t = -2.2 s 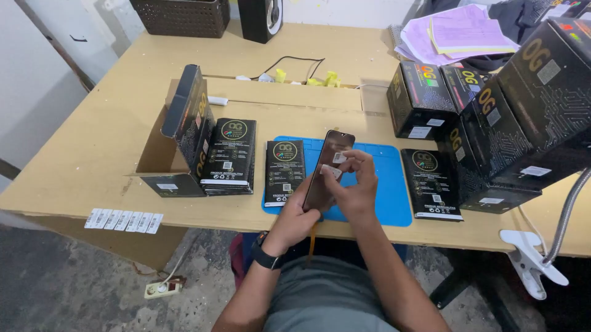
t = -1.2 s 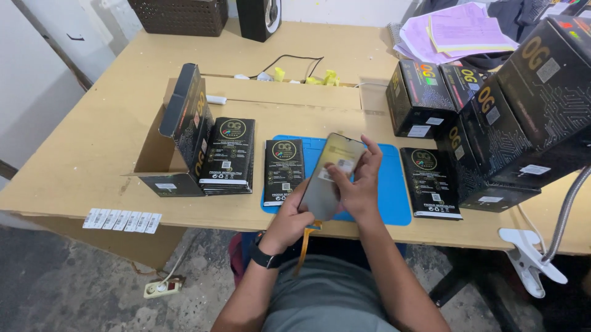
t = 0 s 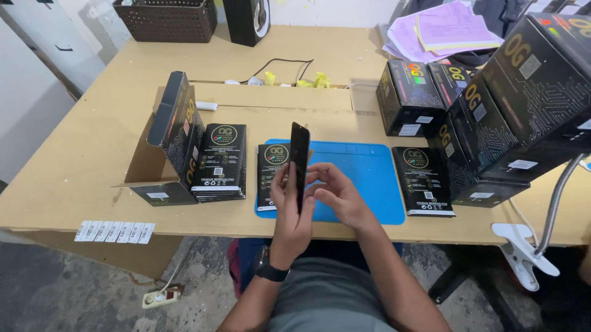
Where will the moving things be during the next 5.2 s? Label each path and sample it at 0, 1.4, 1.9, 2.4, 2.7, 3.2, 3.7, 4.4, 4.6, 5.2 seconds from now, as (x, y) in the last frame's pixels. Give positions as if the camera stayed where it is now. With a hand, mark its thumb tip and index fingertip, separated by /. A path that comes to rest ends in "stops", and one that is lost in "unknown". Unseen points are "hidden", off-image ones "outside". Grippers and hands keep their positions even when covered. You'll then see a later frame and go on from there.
phone screen with orange flex cable: (298, 166) (374, 170) (379, 171) (387, 171) (393, 176) (404, 178) (404, 173) (402, 173) (396, 163) (368, 168)
black OG packaging sleeve: (272, 177) (306, 181) (310, 184) (316, 189) (321, 194) (327, 199) (341, 201) (379, 189) (389, 183) (358, 227)
left hand: (311, 198)/(292, 162) (309, 209)/(290, 173) (310, 213)/(297, 176) (314, 220)/(307, 175) (315, 228)/(314, 179) (313, 229)/(316, 185) (324, 238)/(330, 190) (373, 206)/(383, 170) (363, 194)/(379, 168) (339, 205)/(355, 192)
right hand: (314, 192)/(309, 169) (370, 191)/(377, 169) (374, 190)/(388, 168) (379, 188)/(392, 171) (393, 186)/(403, 173) (403, 185)/(417, 172) (395, 186)/(411, 174) (401, 195)/(399, 173) (395, 212)/(398, 173) (371, 232)/(374, 194)

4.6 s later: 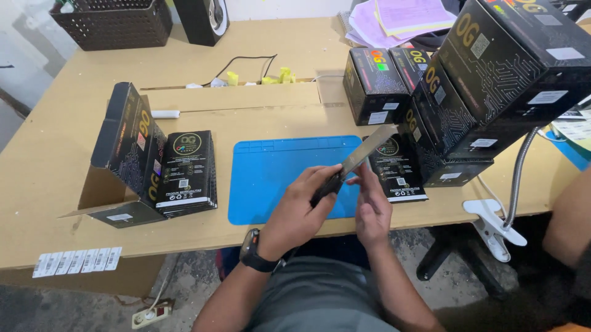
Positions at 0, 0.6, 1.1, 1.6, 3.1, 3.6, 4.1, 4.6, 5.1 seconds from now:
phone screen with orange flex cable: (360, 155) (335, 162) (338, 169) (336, 171) (334, 170) (336, 172) (334, 171) stops
black OG packaging sleeve: (323, 190) (313, 234) (317, 235) (316, 236) (319, 233) (319, 235) (320, 233) (318, 231) (313, 240)
left hand: (329, 191)/(343, 162) (311, 203)/(325, 188) (316, 209)/(328, 191) (315, 209)/(326, 186) (317, 205)/(331, 190) (316, 208)/(328, 190) (317, 205)/(329, 193) (315, 201)/(328, 187) (300, 208)/(320, 196)
right hand: (364, 203)/(365, 164) (343, 227)/(343, 187) (343, 216)/(342, 178) (337, 224)/(329, 186) (337, 221)/(333, 185) (338, 227)/(329, 189) (336, 223)/(329, 185) (335, 228)/(327, 189) (352, 242)/(334, 202)

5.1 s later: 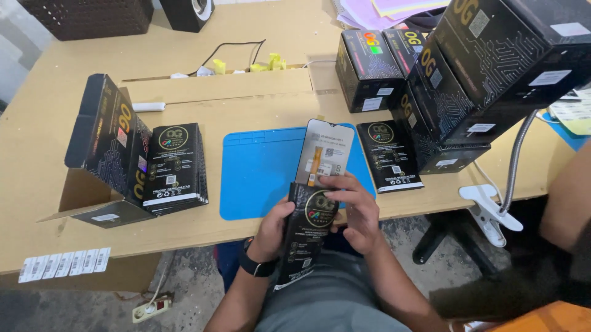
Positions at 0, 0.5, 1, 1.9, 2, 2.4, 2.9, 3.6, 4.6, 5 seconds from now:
black OG packaging sleeve: (307, 235) (314, 246) (314, 244) (290, 217) (292, 207) (382, 165) (391, 158) (389, 153) stops
black OG packaging sleeve: (173, 163) (173, 163) (173, 163) (173, 163) (173, 163) (173, 163) (173, 163) (173, 163) (272, 178) (286, 176)
left hand: (293, 203)/(313, 190) (313, 253)/(333, 226) (307, 243)/(334, 227) (283, 213)/(275, 151) (280, 190)/(273, 143) (353, 203)/(326, 151) (350, 212)/(345, 172) (192, 206)/(194, 185) (236, 209)/(243, 207) (252, 198)/(264, 201)
right hand: (347, 238)/(327, 197) (359, 240)/(343, 198) (359, 229)/(342, 198) (335, 271)/(322, 220) (317, 260)/(322, 224) (400, 197)/(429, 176) (405, 199)/(409, 173) (411, 198)/(412, 172) (329, 177)/(329, 156) (336, 184)/(344, 179)

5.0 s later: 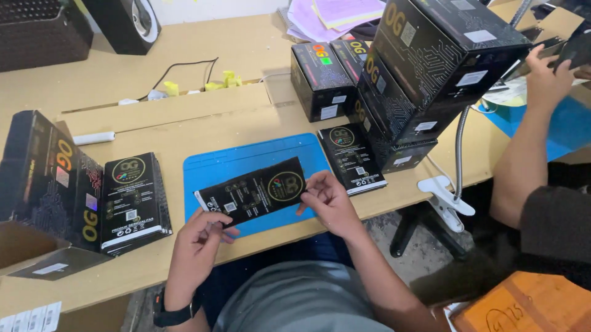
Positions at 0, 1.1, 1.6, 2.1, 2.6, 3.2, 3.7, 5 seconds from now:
black OG packaging sleeve: (252, 194) (229, 204) (189, 179) (203, 182) (201, 189) (200, 196) stops
phone screen with orange flex cable: hidden (292, 198) (316, 159) (311, 161) (310, 163) (283, 225) stops
left hand: (218, 221)/(232, 222) (188, 229)/(199, 224) (188, 229)/(173, 201) (196, 220)/(187, 198) (220, 223)/(206, 202) (241, 233)/(270, 215) (242, 227)/(265, 216) (246, 242)/(266, 215)
right hand: (303, 195)/(310, 189) (300, 200)/(304, 214) (343, 182)/(343, 169) (338, 183)/(339, 168) (338, 183)/(339, 167) (313, 203)/(310, 209) (307, 201)/(305, 210) (305, 200)/(292, 193)

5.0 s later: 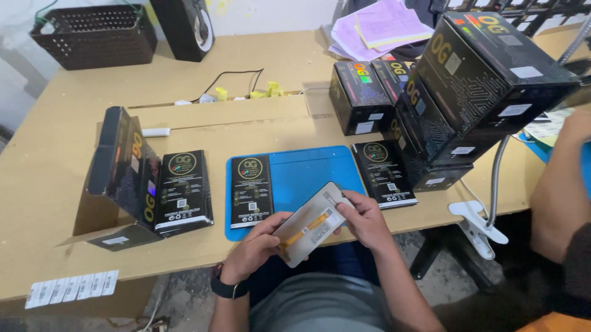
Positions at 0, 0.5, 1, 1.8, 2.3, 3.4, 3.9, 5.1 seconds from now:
phone screen with orange flex cable: (312, 224) (311, 225) (312, 225) (289, 208) (255, 184) (261, 187) (242, 190) (280, 188)
left hand: (280, 239)/(300, 217) (279, 239)/(299, 218) (278, 244)/(298, 219) (270, 255)/(281, 197) (272, 231)/(249, 177) (269, 221)/(256, 180) (259, 215)/(236, 179) (283, 228)/(271, 183)
right hand: (339, 207)/(326, 199) (339, 208)/(328, 198) (339, 208)/(328, 197) (338, 207)/(333, 183) (297, 244)/(286, 228) (293, 252)/(278, 243) (296, 242)/(293, 249) (298, 238)/(291, 216)

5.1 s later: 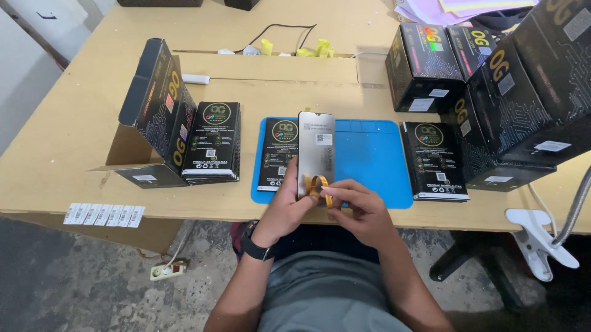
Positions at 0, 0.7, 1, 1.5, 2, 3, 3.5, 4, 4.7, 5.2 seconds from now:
phone screen with orange flex cable: (317, 155) (315, 156) (315, 156) (317, 157) (315, 158) (316, 158) (312, 154) (322, 163) (351, 199) (352, 208)
left hand: (312, 199)/(307, 148) (315, 195)/(311, 149) (316, 192)/(309, 147) (317, 196)/(310, 153) (312, 195)/(306, 151) (323, 195)/(308, 154) (319, 189)/(301, 142) (325, 203)/(315, 147) (332, 233)/(343, 175) (324, 238)/(341, 180)
right hand: (328, 211)/(324, 187) (336, 202)/(329, 179) (314, 211)/(346, 150) (318, 207)/(343, 152) (329, 205)/(341, 159) (314, 210)/(344, 153) (342, 196)/(342, 181) (346, 199)/(343, 196) (389, 180)/(390, 181) (402, 184)/(390, 172)

